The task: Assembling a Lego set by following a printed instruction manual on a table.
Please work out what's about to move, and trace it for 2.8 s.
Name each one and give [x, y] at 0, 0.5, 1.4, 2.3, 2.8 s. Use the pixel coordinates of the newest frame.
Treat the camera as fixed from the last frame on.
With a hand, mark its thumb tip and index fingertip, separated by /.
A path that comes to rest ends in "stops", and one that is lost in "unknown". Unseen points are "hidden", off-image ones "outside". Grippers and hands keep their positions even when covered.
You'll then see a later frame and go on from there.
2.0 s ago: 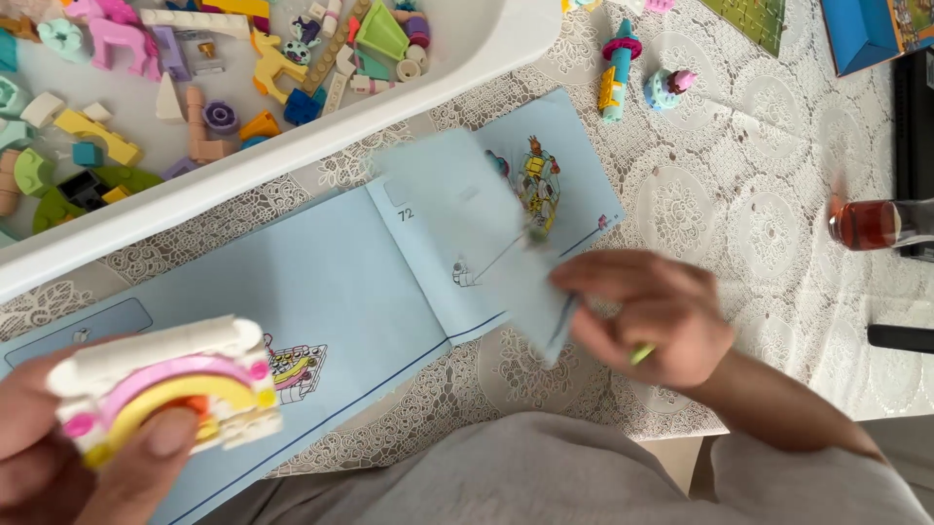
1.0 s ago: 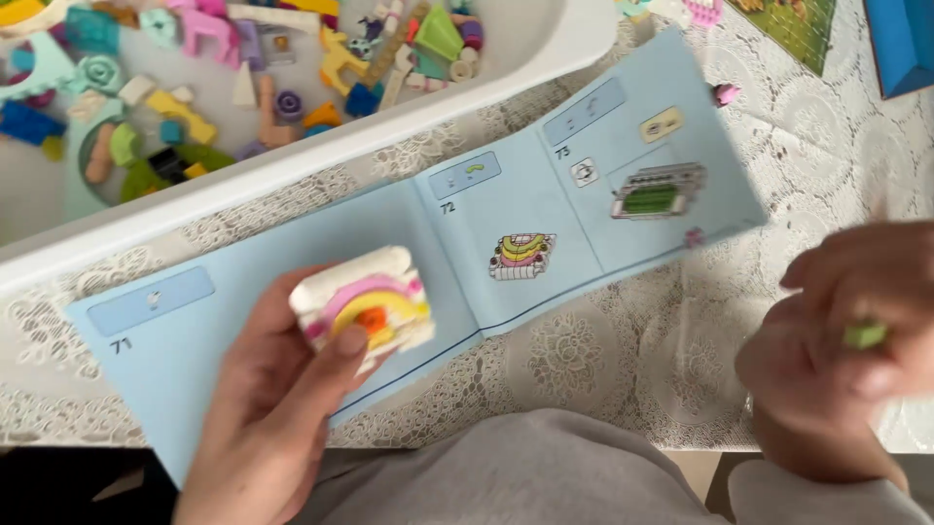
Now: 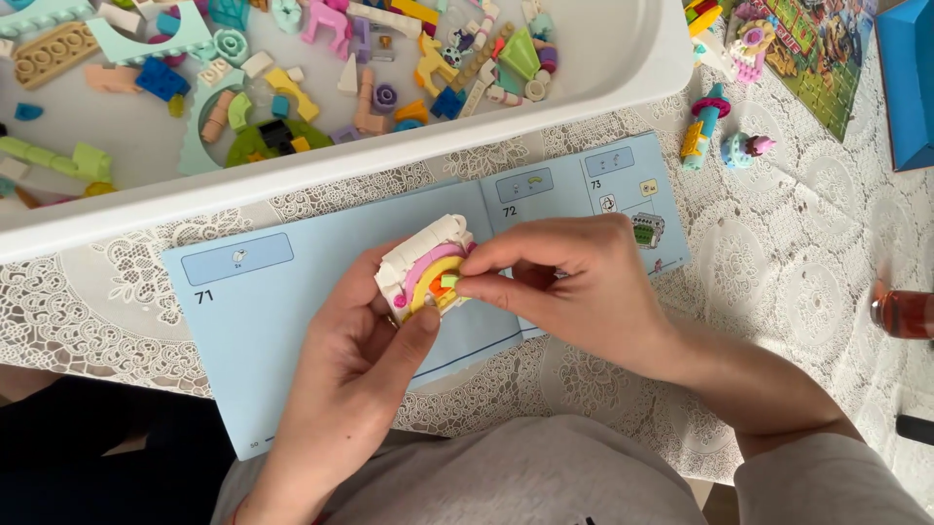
white Lego rainbow assembly: [426, 270] [420, 286] [413, 285] [422, 297] [401, 292]
lime green curved Lego tile: [450, 281] [442, 297] [443, 300] [445, 306] [434, 313]
left hand: [436, 314]/[438, 243] [442, 306]/[440, 258] [427, 302]/[423, 256] [444, 317]/[435, 270] [416, 305]/[404, 258]
right hand: [471, 281]/[470, 261] [458, 301]/[467, 272] [462, 297]/[470, 282] [467, 310]/[479, 301] [675, 218]/[657, 221]

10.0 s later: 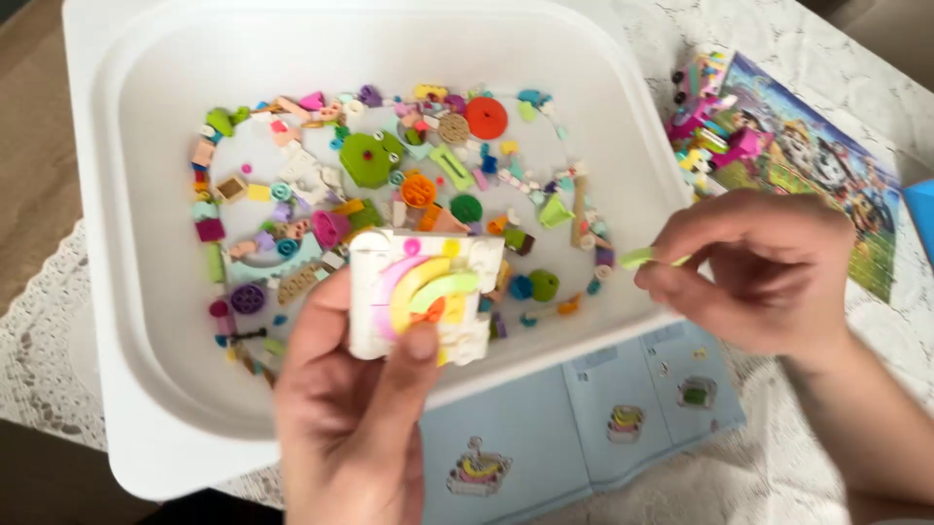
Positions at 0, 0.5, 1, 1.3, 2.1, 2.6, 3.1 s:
white Lego rainbow assembly: [425, 295] [485, 342] [481, 348] [485, 352] [481, 352] [489, 358] [488, 358]
lime green curved Lego tile: [444, 289] [513, 333] hidden hidden hidden hidden hidden
lime green curved Lego tile: [642, 258] [530, 377] [501, 383] [504, 378] [493, 381] stops
left hand: [427, 332]/[394, 257] [465, 366]/[470, 295] [500, 401]/[493, 307] [497, 403]/[492, 309] [493, 400]/[484, 310] [481, 398]/[483, 322] [493, 391]/[475, 324]
right hand: [653, 284]/[650, 274] [558, 370]/[558, 344] [522, 385]/[514, 360] [519, 378]/[518, 349] [515, 376]/[512, 354] [507, 380]/[500, 285] [501, 382]/[492, 297]

